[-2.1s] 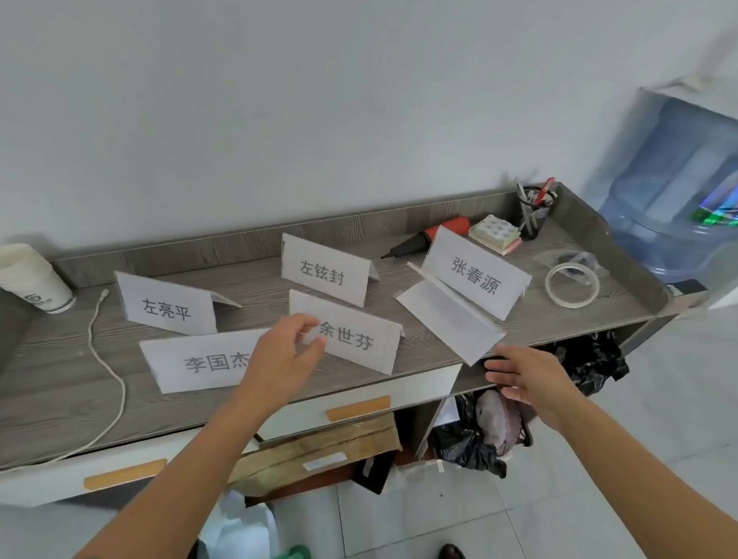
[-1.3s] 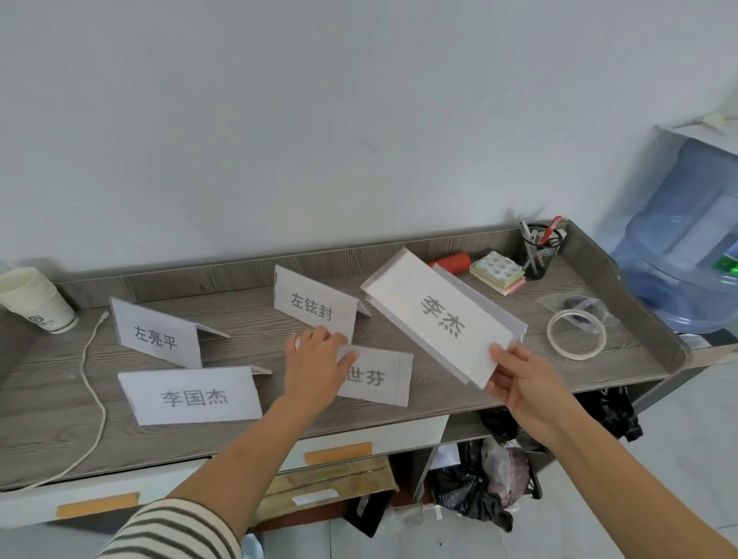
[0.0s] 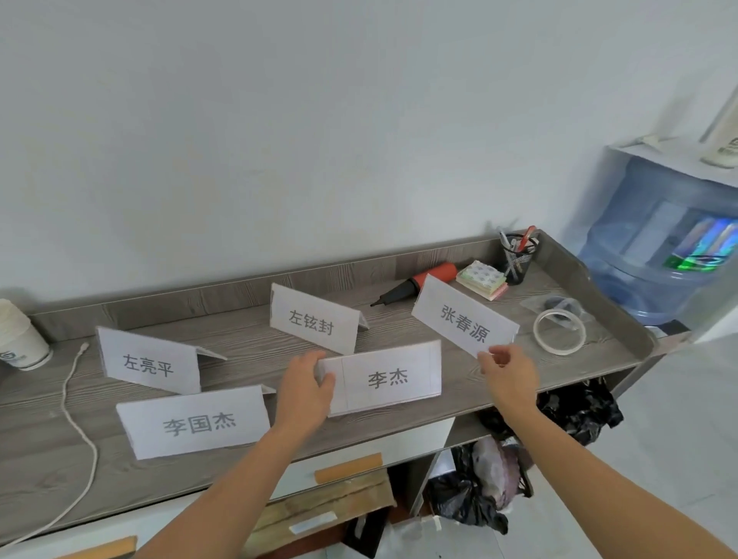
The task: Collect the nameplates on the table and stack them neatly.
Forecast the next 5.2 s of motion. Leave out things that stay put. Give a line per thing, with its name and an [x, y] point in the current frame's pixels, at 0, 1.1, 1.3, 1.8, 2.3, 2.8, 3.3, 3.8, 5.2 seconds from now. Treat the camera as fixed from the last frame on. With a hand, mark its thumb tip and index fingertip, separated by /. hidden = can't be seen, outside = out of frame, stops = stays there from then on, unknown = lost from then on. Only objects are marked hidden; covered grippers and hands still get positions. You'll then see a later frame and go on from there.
white nameplate 李国杰: [196, 422] [196, 422] [196, 422] [196, 422] [196, 422] [196, 422] [196, 422] [196, 422] [365, 310]
white nameplate 左铉封: [315, 319] [315, 319] [315, 319] [315, 319] [318, 307] [387, 321] [391, 362] [394, 341] [390, 344]
white nameplate 张春源: [465, 319] [398, 354] [400, 364] [399, 361] [393, 362] [393, 364] hidden hidden hidden
left hand: [329, 370]/[326, 351] [317, 344]/[344, 353] [333, 353]/[325, 346] [335, 353]/[333, 345] [333, 359]/[331, 351] [306, 353]/[328, 354] [349, 351]/[319, 344] [343, 333]/[315, 318] [284, 313]/[294, 306]
right hand: [480, 352]/[487, 350] [442, 339]/[435, 339] [443, 350]/[441, 351] [435, 300]/[424, 294] [348, 305]/[351, 311] [433, 305]/[423, 302] [421, 355]/[431, 316] [418, 338]/[438, 294] [418, 269]/[412, 247]

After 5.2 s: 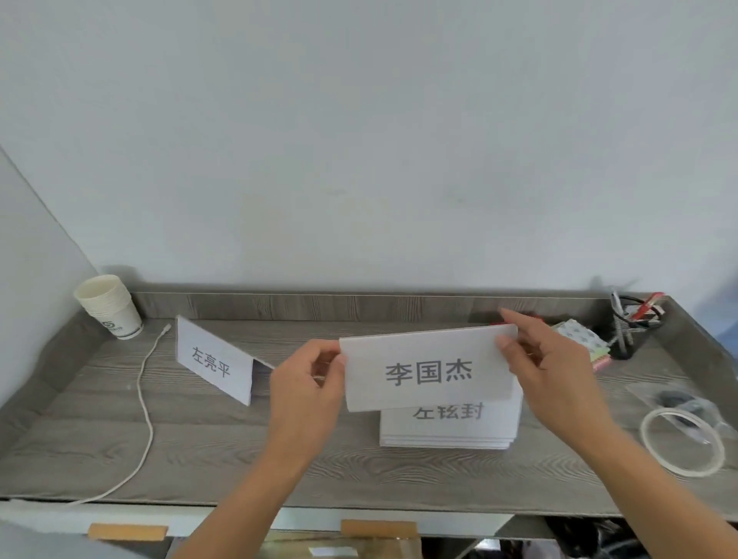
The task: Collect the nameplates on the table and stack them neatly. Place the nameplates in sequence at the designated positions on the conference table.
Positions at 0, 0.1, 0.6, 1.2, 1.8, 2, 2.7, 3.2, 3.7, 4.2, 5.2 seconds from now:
white nameplate 左亮平: [214, 361] [214, 361] [214, 361] [214, 361] [208, 355] [205, 333] [429, 335] [457, 396] [459, 391] [445, 384] hidden
white nameplate 李国杰: [428, 369] [448, 379] [452, 400] [457, 391] stops
left hand: [338, 356]/[350, 351] [366, 366]/[376, 362] [390, 379]/[389, 359] [257, 446]/[245, 437] [235, 469]/[223, 452] [235, 478]/[224, 459] [357, 332]/[347, 304] [410, 411]/[386, 366] [411, 350]/[404, 348] [403, 338]/[405, 345] unknown
right hand: [502, 338]/[498, 308] [522, 348]/[517, 322] [516, 385]/[513, 374] [333, 374]/[331, 363] [240, 368]/[255, 368] [246, 345]/[250, 354] [502, 343]/[485, 326] [516, 393]/[508, 360] [512, 375]/[513, 351] [502, 361]/[496, 364] unknown

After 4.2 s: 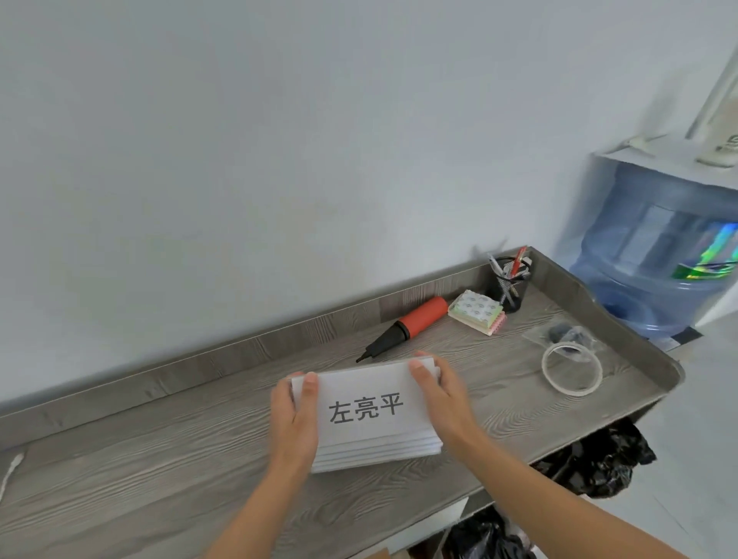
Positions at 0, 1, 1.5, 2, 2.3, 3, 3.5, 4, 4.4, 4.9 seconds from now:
white nameplate 左亮平: [366, 406] outside hidden hidden hidden hidden hidden hidden hidden hidden
left hand: [311, 373]/[316, 378] outside unknown

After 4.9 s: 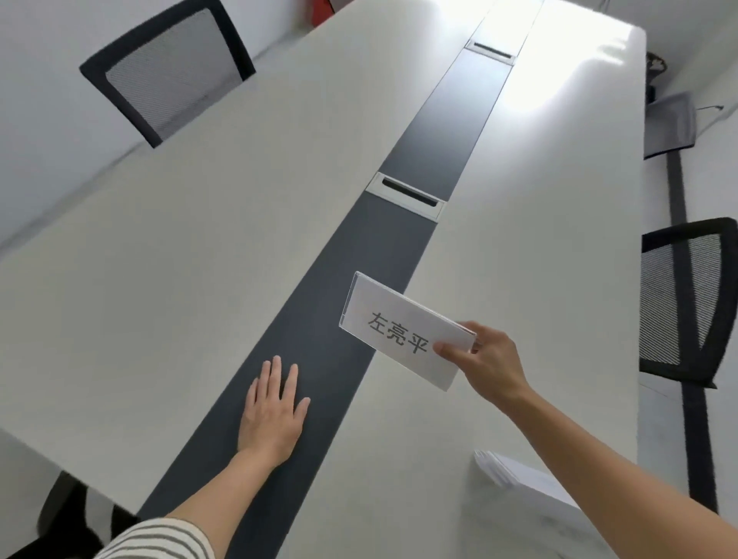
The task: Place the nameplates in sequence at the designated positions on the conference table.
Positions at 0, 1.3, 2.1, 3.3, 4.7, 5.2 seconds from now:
white nameplate 左亮平: [402, 331] [355, 274] stops
white nameplate 李国杰: [536, 493] [536, 493] [549, 503] [401, 541] hidden hidden
white nameplate 左铉封: hidden hidden hidden [628, 531] outside outside
left hand: [301, 395]/[286, 369] [295, 397]/[284, 379] [535, 497]/[530, 455] outside unknown
right hand: [437, 346]/[438, 330] [428, 320]/[432, 313] [638, 550]/[631, 515] [685, 544]/[690, 523] outside outside

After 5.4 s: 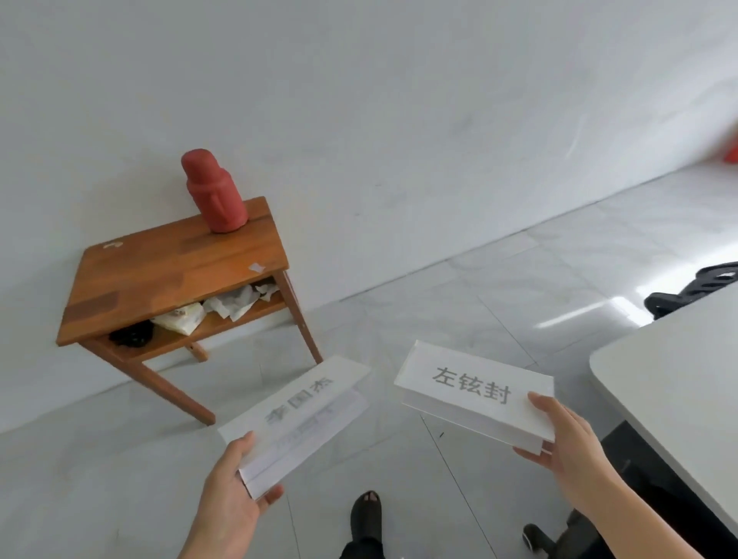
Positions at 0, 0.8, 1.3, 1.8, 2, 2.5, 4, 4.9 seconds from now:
white nameplate 李国杰: [296, 413] [512, 172] [614, 131] outside outside outside outside outside
white nameplate 左铉封: [474, 391] [634, 172] [723, 139] outside outside outside outside outside
left hand: [257, 431]/[272, 427] [487, 168]/[491, 171] [592, 120]/[595, 128] outside outside outside outside outside
right hand: [528, 397]/[523, 397] [661, 229]/[652, 233] outside outside outside outside outside outside

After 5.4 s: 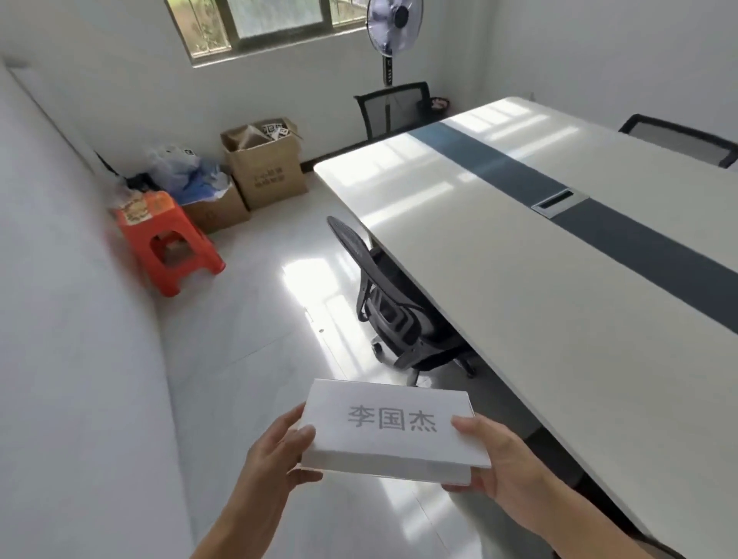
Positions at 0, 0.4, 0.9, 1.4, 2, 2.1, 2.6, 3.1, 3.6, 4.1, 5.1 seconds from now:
white nameplate 李国杰: [392, 424] [359, 312] [377, 198] [412, 170] [495, 194] [497, 197] [507, 191] [511, 190] [510, 192] [510, 192] hidden
left hand: [311, 436]/[323, 405] [297, 304]/[308, 299] [334, 181]/[347, 187] [390, 146]/[404, 153] [426, 208]/[429, 204] [427, 210]/[429, 205] [428, 209]/[426, 210] [429, 207]/[427, 209] [426, 210]/[428, 205] [403, 196]/[405, 201] [554, 532]/[550, 549]
right hand: [453, 429]/[429, 423] [400, 308]/[385, 314] [404, 192]/[399, 203] [415, 173]/[419, 179] [502, 195]/[511, 191] [505, 198]/[514, 193] [511, 199]/[527, 186] [508, 206]/[525, 186] [469, 217]/[474, 222] [412, 255]/[411, 257] outside

